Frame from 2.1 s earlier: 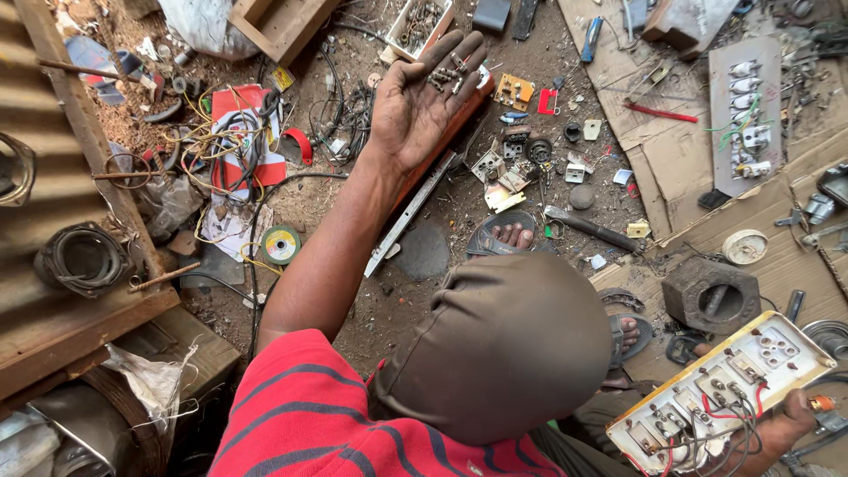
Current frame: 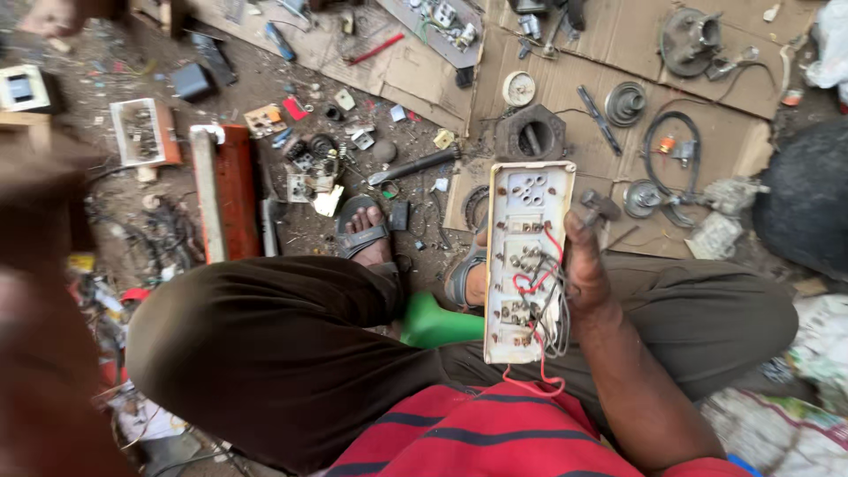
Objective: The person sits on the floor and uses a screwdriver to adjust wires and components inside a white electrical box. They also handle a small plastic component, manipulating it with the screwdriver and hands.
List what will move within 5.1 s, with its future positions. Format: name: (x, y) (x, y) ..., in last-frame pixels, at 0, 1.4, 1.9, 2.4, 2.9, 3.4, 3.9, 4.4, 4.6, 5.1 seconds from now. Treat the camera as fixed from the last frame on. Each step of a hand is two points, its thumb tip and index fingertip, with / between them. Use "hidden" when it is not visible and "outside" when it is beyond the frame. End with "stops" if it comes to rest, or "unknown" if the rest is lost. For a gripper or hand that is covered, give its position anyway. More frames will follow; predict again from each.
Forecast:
white electrical switch box with wires: (529, 261) (482, 322) (478, 320) (473, 316) (473, 316) (474, 313) (474, 315) (475, 323) (471, 323) (467, 325)
yellow-handled screwdriver: hidden (537, 300) (614, 270) (541, 310) (542, 304) (530, 304) (531, 304) (530, 311) (531, 310) (524, 311)
left hand: (78, 278)/(65, 171) (446, 281)/(492, 288) (424, 266)/(497, 279) (422, 264)/(493, 272) (422, 269)/(488, 270) (426, 275)/(484, 274) (428, 278)/(482, 274) (438, 285)/(481, 310) (434, 282)/(475, 310) (434, 279)/(476, 306)
right hand: (580, 213)/(500, 210) (507, 298)/(509, 287) (620, 294)/(618, 272) (532, 319)/(531, 301) (532, 311)/(530, 293) (527, 316)/(517, 292) (529, 315)/(519, 290) (538, 324)/(521, 300) (529, 316)/(523, 300) (522, 315)/(519, 308)

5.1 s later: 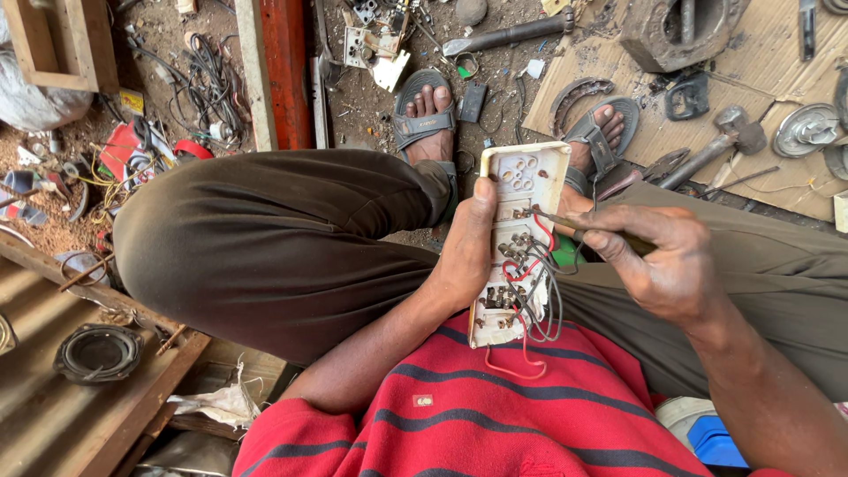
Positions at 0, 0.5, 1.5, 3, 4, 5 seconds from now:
white electrical switch box with wires: (518, 242) (529, 240) (545, 237) (551, 252) (546, 247) (553, 251)
yellow-handled screwdriver: (594, 232) (612, 219) (586, 238) (629, 243) (645, 226) (621, 257)
left hand: (482, 186)/(531, 219) (480, 189)/(536, 203) (532, 199)/(560, 169) (516, 212)/(555, 233) (522, 207)/(557, 219) (519, 219)/(546, 237)
right hand: (591, 236)/(588, 227) (600, 231)/(601, 204) (571, 238)/(584, 218) (598, 239)/(609, 228) (609, 239)/(626, 208) (621, 260)/(606, 240)

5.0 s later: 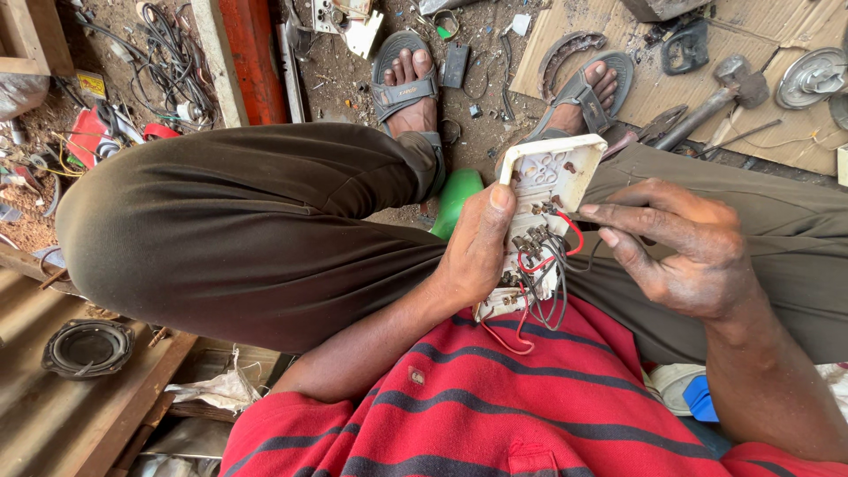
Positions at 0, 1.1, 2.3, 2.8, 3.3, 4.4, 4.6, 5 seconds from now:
white electrical switch box with wires: (539, 225) (534, 217) (534, 219) (532, 219) (538, 220) (520, 231) (522, 230) (532, 232)
yellow-handled screwdriver: (610, 228) (598, 227) (606, 220) (603, 222) (609, 227) (590, 234) (626, 240) (574, 225)
left hand: (500, 193)/(532, 211) (498, 213)/(535, 159) (492, 207)/(526, 177) (493, 208)/(525, 186) (496, 213)/(528, 177) (477, 202)/(508, 228) (477, 210)/(525, 213) (502, 215)/(531, 185)
right hand: (610, 230)/(593, 210) (599, 229)/(587, 208) (605, 226)/(593, 209) (597, 237)/(572, 215) (603, 240)/(581, 218) (594, 250)/(564, 227) (606, 230)/(605, 203) (562, 227)/(572, 213)

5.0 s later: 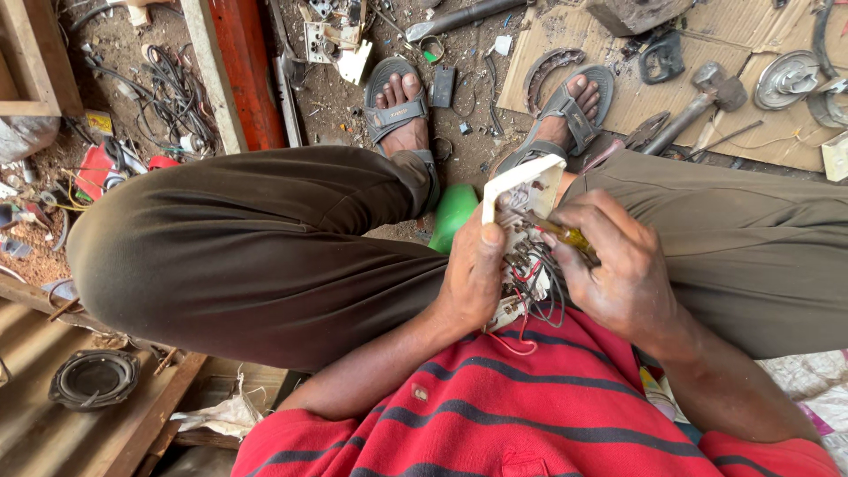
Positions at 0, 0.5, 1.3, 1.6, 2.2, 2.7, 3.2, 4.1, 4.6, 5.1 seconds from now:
yellow-handled screwdriver: (562, 233) (573, 236) (558, 284) (547, 284) (590, 252) (587, 254) (583, 254) stops
left hand: (491, 226)/(521, 197) (504, 226)/(536, 180) (499, 228)/(515, 209) (520, 235)/(520, 205) (521, 246)/(524, 214) (526, 251)/(528, 220) (524, 252)/(527, 220) (528, 251)/(528, 218) (530, 250)/(528, 214) (539, 251)/(526, 195)
right hand: (551, 236)/(558, 222) (547, 237)/(559, 231) (545, 294)/(536, 246) (556, 295)/(534, 260) (588, 254)/(582, 234) (585, 259)/(577, 238) (588, 255)/(577, 237) (589, 256)/(578, 235) (585, 254)/(572, 235) (588, 272)/(566, 241)

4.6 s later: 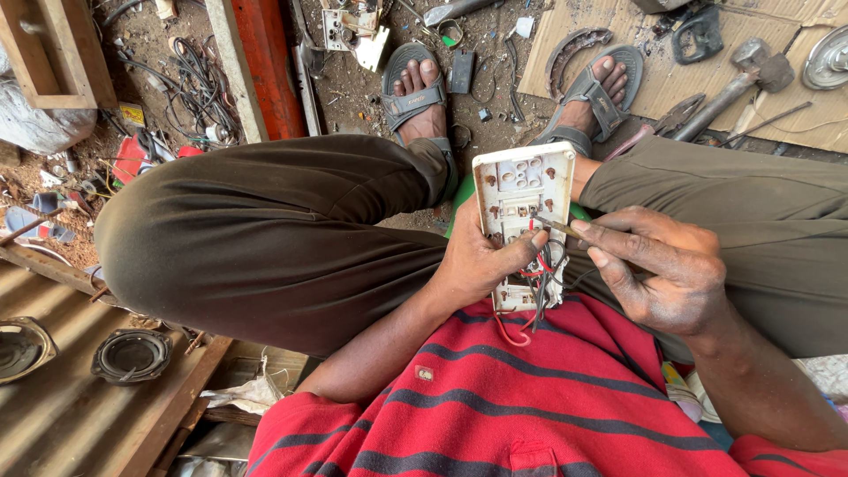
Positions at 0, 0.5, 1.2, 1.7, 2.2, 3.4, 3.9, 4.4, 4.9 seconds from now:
yellow-handled screwdriver: (591, 240) (592, 237) (610, 242) (604, 245) (599, 245) (610, 236) (616, 234) (616, 236) (606, 241)
left hand: (540, 238)/(540, 202) (550, 240)/(537, 181) (554, 248)/(544, 187) (550, 252)/(537, 191) (540, 250)/(538, 196) (564, 252)/(544, 185) (567, 252)/(550, 186) (557, 250)/(545, 191) (549, 248)/(546, 197)
right hand: (598, 242)/(584, 223) (601, 261)/(577, 229) (616, 252)/(603, 232) (609, 256)/(590, 232) (609, 254)/(593, 229) (615, 250)/(604, 226) (606, 247)/(588, 226) (622, 248)/(607, 234) (606, 247)/(596, 227)

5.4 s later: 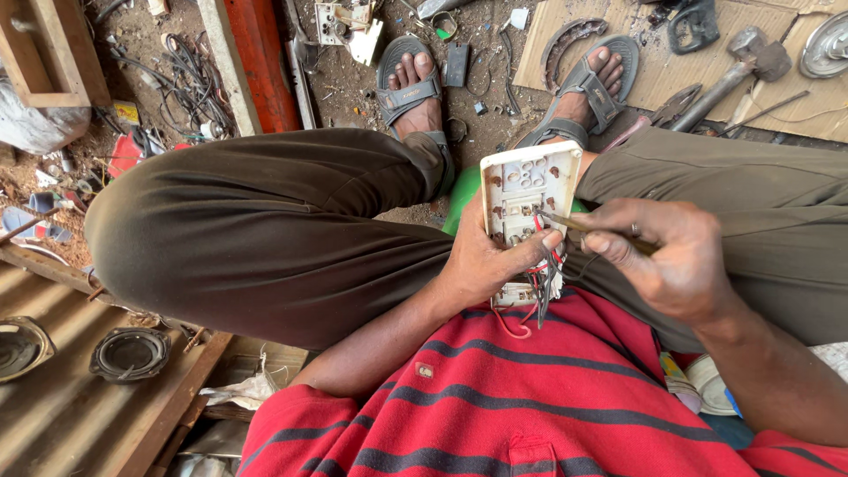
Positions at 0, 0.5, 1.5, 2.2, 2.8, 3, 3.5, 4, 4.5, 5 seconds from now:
white electrical switch box with wires: (529, 224) (534, 221) (565, 225) (526, 222) (486, 215) (489, 224) (490, 216) (490, 212) (475, 206) (472, 208)
yellow-handled screwdriver: (596, 232) (590, 228) (632, 220) (575, 239) (587, 228) (619, 222) (558, 229) (550, 229) (545, 239) (551, 241)
left hand: (552, 240)/(544, 190) (558, 237)/(542, 178) (585, 281)/(555, 200) (500, 204)/(513, 171) (413, 164)/(514, 162) (421, 169)/(526, 178) (432, 213)/(496, 156) (438, 232)/(508, 166) (435, 244)/(493, 174) (433, 266)/(491, 164)
right hand: (591, 240)/(587, 220) (586, 229)/(593, 221) (647, 252)/(630, 225) (552, 227)/(555, 220) (565, 245)/(574, 247) (595, 225)/(594, 207) (573, 246)/(563, 217) (573, 247)/(566, 227) (558, 264)/(542, 231) (543, 254)/(531, 227)

